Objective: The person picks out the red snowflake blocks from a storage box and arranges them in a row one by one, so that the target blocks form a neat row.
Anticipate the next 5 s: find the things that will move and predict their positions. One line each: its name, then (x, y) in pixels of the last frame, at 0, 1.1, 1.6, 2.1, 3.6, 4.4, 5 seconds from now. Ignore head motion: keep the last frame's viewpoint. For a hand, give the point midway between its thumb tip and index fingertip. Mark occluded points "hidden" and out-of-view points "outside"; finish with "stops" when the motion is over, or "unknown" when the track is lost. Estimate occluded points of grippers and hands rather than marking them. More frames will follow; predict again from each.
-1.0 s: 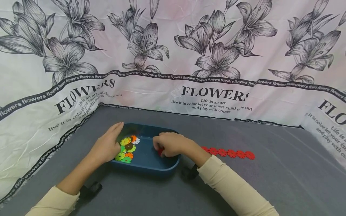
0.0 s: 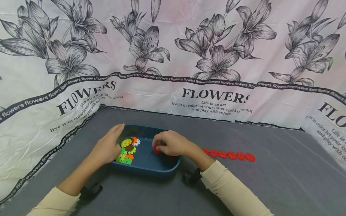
red snowflake block: (157, 149) (161, 140) (172, 138) (188, 138) (247, 147) (262, 158) (260, 158)
right hand: (158, 147) (164, 138) (176, 136) (191, 136) (248, 145) (262, 154) (259, 159)

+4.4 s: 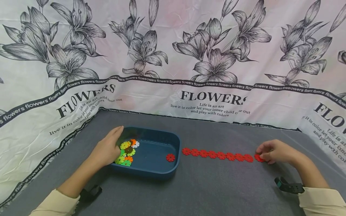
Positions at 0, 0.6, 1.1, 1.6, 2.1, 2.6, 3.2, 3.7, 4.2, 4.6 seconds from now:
red snowflake block: (171, 158) (171, 158) (171, 158) (171, 158) (171, 158) (166, 161) (160, 165) (155, 154) (156, 150) (163, 145)
right hand: (260, 155) (257, 159) (256, 159) (232, 148) (169, 154) (171, 156) (165, 162) (159, 153) (159, 147) (165, 143)

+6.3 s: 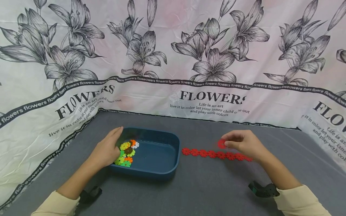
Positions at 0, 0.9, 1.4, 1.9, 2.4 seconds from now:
red snowflake block: (222, 144) (268, 157) stops
right hand: (225, 142) (268, 154) (266, 157) stops

